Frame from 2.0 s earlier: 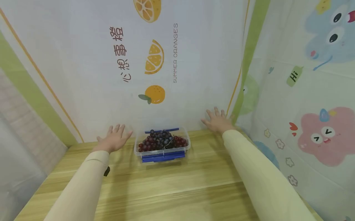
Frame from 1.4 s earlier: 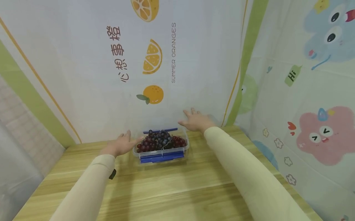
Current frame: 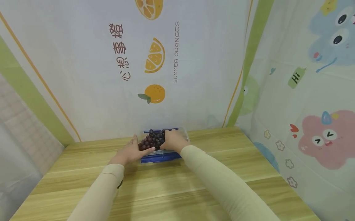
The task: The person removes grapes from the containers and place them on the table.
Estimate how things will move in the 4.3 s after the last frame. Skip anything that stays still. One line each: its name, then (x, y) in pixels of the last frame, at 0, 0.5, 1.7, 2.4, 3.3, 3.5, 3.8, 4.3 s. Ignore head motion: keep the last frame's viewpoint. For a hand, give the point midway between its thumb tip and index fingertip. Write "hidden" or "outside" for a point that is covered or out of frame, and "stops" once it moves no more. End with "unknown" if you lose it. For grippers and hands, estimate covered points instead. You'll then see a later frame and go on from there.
black grape bunch: (158, 136) (159, 136) (172, 116) (199, 122) (200, 141) stops
right hand: (161, 141) (163, 136) (174, 113) (202, 116) (204, 136) (202, 137) (203, 139) (202, 134)

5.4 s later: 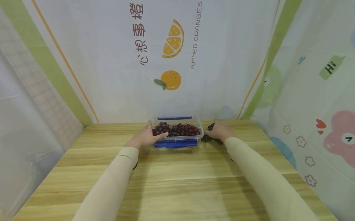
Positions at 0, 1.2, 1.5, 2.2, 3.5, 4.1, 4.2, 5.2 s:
black grape bunch: (211, 134) (219, 136) stops
red grape bunch: (191, 130) (191, 130) (191, 130) (191, 130) (190, 124) (198, 111) (199, 110) (236, 103)
right hand: (208, 125) (209, 125) (204, 119) (184, 130) (186, 118) (194, 102) (196, 100) (234, 93)

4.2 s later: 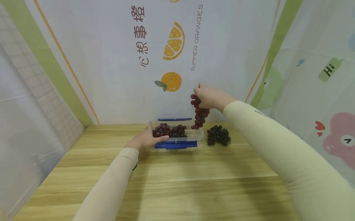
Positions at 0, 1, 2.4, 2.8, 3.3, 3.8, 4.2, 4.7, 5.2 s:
red grape bunch: (200, 111) (236, 104) (258, 129) (257, 135) (255, 138) (253, 135) (250, 132) (254, 136) (254, 136)
right hand: (196, 101) (234, 94) (258, 119) (251, 129) (247, 130) (250, 135) (248, 129) (248, 121) (248, 108)

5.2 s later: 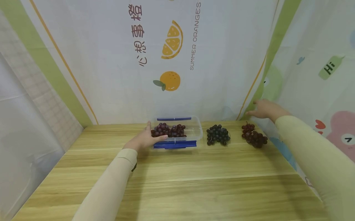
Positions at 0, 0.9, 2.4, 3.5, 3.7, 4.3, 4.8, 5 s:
dark purple grape bunch: (177, 131) (177, 131) (177, 131) (173, 132) (173, 132) (173, 130) (172, 124) (174, 118)
right hand: (248, 108) (211, 111) (174, 135) (173, 136) (173, 136) (174, 130) (173, 121) (175, 116)

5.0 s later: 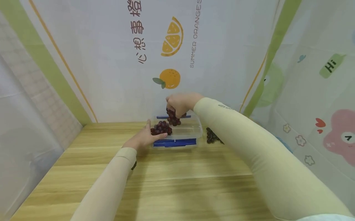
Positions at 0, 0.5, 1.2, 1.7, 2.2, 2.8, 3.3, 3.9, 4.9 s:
dark purple grape bunch: (174, 117) (181, 104) (195, 110) (205, 121) (217, 139) (222, 157) (222, 164) stops
right hand: (175, 114) (187, 105) (201, 117) (212, 129) (226, 147) (229, 162) (231, 169) (229, 171) (227, 165)

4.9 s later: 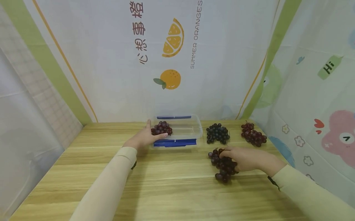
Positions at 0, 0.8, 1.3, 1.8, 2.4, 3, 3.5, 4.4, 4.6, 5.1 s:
right hand: (226, 165) (226, 158) (224, 146) (219, 136) (213, 126) (197, 120) (174, 128) (157, 132) (158, 133) (162, 134)

